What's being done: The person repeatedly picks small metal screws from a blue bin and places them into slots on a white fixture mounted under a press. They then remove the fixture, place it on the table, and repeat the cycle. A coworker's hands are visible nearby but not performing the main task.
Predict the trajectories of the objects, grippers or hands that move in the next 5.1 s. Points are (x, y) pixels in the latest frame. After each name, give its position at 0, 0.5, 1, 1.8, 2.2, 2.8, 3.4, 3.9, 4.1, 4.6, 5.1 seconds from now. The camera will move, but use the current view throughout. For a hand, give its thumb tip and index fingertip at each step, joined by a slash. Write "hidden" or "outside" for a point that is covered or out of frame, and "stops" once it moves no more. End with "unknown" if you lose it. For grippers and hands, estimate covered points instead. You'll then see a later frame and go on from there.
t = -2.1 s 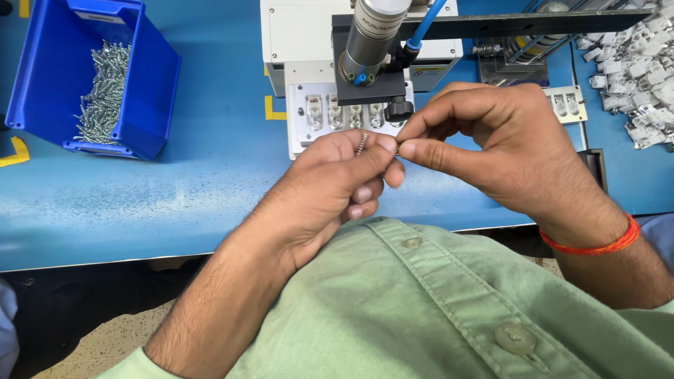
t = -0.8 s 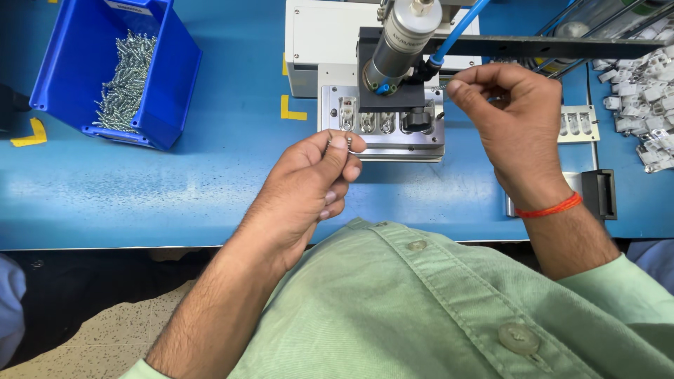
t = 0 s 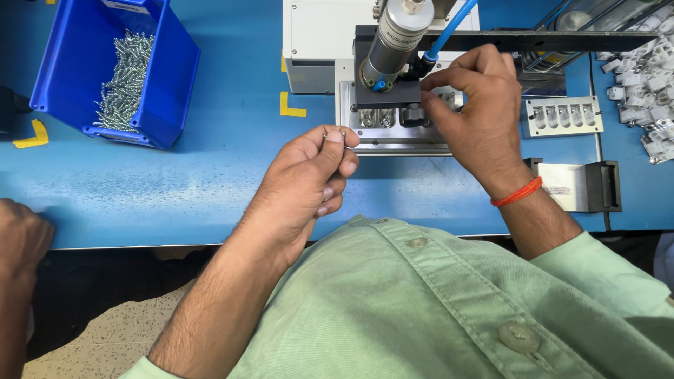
handful of small metal screws: (337, 137) (333, 137) (328, 138) (283, 140) (246, 137) (233, 130) (263, 127) (270, 130) (272, 131) (279, 133) (268, 127)
small metal screw: hidden hidden hidden (401, 73) (319, 86) (325, 95) (327, 97) (321, 100) (320, 89) (342, 90) (343, 101)
left hand: (336, 129)/(358, 147) (333, 129)/(354, 146) (329, 133)/(351, 148) (285, 138)/(307, 143) (244, 134)/(269, 139) (229, 126)/(254, 132) (263, 127)/(294, 131) (331, 146)/(331, 138) (331, 145)/(332, 132) (273, 131)/(305, 134) (262, 123)/(292, 123)
right hand: (426, 97)/(428, 87) (429, 102)/(427, 90) (442, 83)/(441, 84) (420, 71)/(419, 76) (329, 85)/(337, 78) (327, 92)/(343, 93) (330, 93)/(337, 88) (321, 97)/(327, 90) (330, 86)/(332, 82) (351, 89)/(357, 82) (347, 98)/(352, 91)

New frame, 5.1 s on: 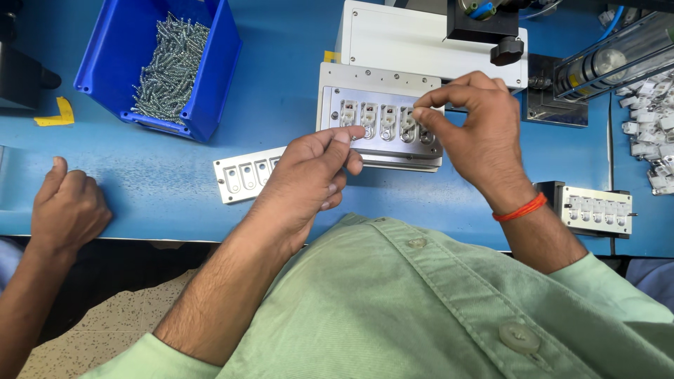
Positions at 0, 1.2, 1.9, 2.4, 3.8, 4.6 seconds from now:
handful of small metal screws: (345, 138) (391, 147) (324, 163) (346, 131) (343, 132) hidden
left hand: (345, 135)/(365, 136) (387, 133)/(401, 122) (326, 153)/(328, 164) (354, 122)/(377, 117) (342, 151)/(356, 87) (292, 173)/(283, 128)
right hand: (416, 115)/(422, 110) (410, 140)/(401, 130) (392, 116)/(398, 104) (372, 140)/(364, 133) (353, 144)/(356, 130) (358, 114)/(363, 98)

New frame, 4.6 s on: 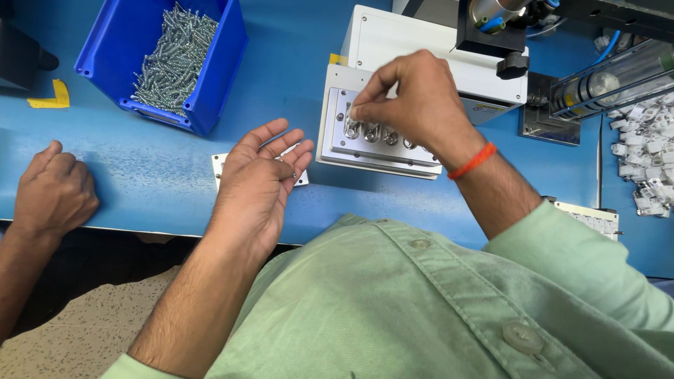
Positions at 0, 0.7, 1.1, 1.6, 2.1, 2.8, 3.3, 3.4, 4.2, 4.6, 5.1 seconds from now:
white five-slot fixture with parts: (385, 132) (383, 118) (377, 124) (163, 28) (129, 21) outside stops
empty white five-slot fixture: (261, 168) (261, 168) (261, 168) (261, 168) (261, 168) (250, 164) (527, 166) (561, 169) (567, 156) stops
white five-slot fixture with parts: (588, 220) (588, 220) (588, 220) (588, 220) (588, 220) (588, 220) (588, 220) (588, 220) (382, 130) (366, 125) (368, 111)
left hand: (291, 168)/(284, 124) (236, 173)/(238, 177) (204, 208)/(214, 212) (198, 215)/(212, 216) (173, 236)/(192, 237) (222, 213)/(232, 215) (290, 189)/(299, 193) (299, 187)/(306, 191) (314, 139)/(306, 154) (326, 140)/(311, 148) (341, 165)/(311, 164)
right hand: (358, 115)/(364, 100) (386, 155)/(390, 84) (391, 155)/(392, 85) (183, 73)/(192, 22) (150, 52)/(163, 11) (282, 190)/(260, 163) (543, 193)/(530, 168) (565, 213)/(556, 180) (373, 167)/(373, 96) (360, 166)/(356, 91) unknown

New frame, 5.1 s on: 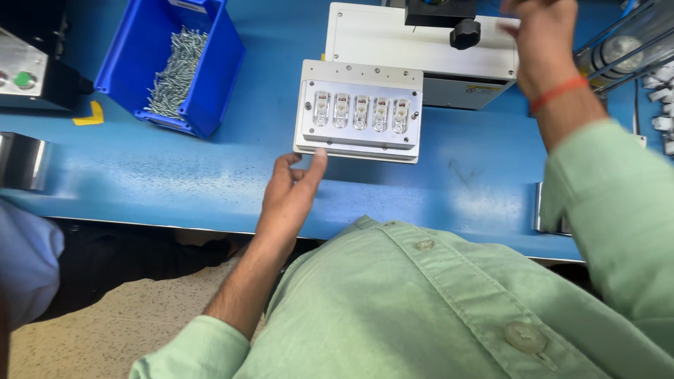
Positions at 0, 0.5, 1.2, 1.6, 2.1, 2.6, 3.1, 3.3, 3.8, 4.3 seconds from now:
handful of small metal screws: hidden hidden hidden hidden (151, 67) (148, 56) (159, 60) (166, 67) (162, 64) (138, 54)
left hand: (323, 154)/(302, 158) (308, 191)/(294, 189) (176, 71)/(166, 57) (187, 78)/(174, 71) (142, 58)/(150, 64) (138, 44)/(149, 51) (155, 50)/(161, 53) (159, 56)/(163, 57) (162, 62)/(161, 55) (146, 33)/(145, 39)

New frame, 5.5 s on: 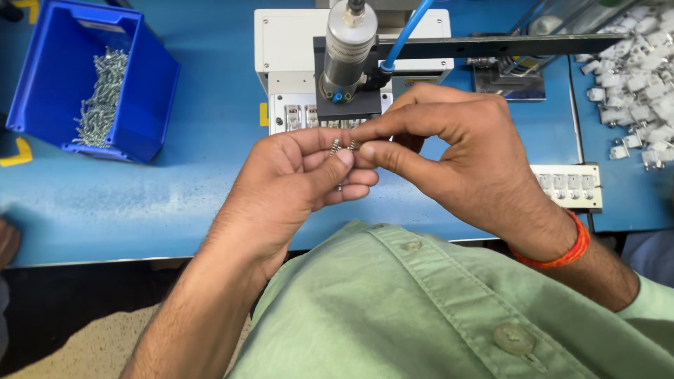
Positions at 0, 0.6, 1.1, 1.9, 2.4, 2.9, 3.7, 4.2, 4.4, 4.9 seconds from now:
handful of small metal screws: (340, 149) (348, 131) (325, 149) (339, 145) (341, 154) (330, 138) (303, 163) (301, 166) (298, 167) (290, 167)
small metal screw: hidden hidden hidden hidden (387, 143) (428, 108) hidden hidden hidden (434, 76)
left hand: (351, 149)/(368, 140) (360, 123)/(371, 123) (336, 142)/(351, 131) (353, 142)/(364, 135) (373, 149)/(383, 145) (343, 128)/(357, 121) (309, 151)/(319, 144) (305, 153)/(317, 146) (304, 154)/(316, 147) (292, 155)/(304, 147)
right hand: (368, 153)/(356, 128) (435, 97)/(426, 93) (406, 110)/(403, 96) (419, 105)/(418, 95) (399, 151)/(393, 129) (438, 108)/(438, 95) (405, 107)/(408, 97) (410, 106)/(411, 98) (411, 92)/(416, 96) (450, 79)/(446, 86)

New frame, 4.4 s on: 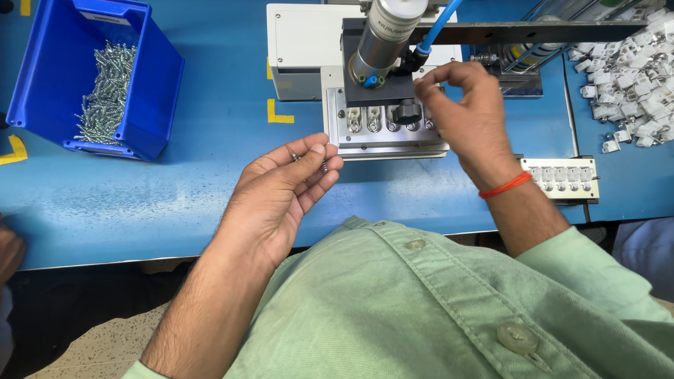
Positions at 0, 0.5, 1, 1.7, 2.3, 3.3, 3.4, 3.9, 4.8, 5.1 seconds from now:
handful of small metal screws: (311, 162) (302, 162) (274, 164) (268, 148) (287, 164) (273, 133) (274, 125) (265, 132) hidden hidden
small metal screw: hidden (445, 72) (355, 85) hidden hidden hidden hidden hidden hidden hidden
left hand: (318, 148)/(328, 141) (305, 149)/(315, 142) (276, 148)/(282, 143) (273, 136)/(281, 135) (284, 140)/(304, 136) (279, 130)/(293, 124) (279, 124)/(293, 115) (259, 137)/(275, 133) (230, 127)/(256, 131) (225, 150)/(245, 144)
right hand: (420, 88)/(424, 92) (462, 75)/(456, 82) (370, 89)/(372, 87) (318, 130)/(319, 103) (325, 104)/(329, 99) (296, 124)/(291, 118) (295, 108)/(291, 103) (295, 109)/(295, 98) (277, 101)/(274, 91) (275, 109)/(277, 97)

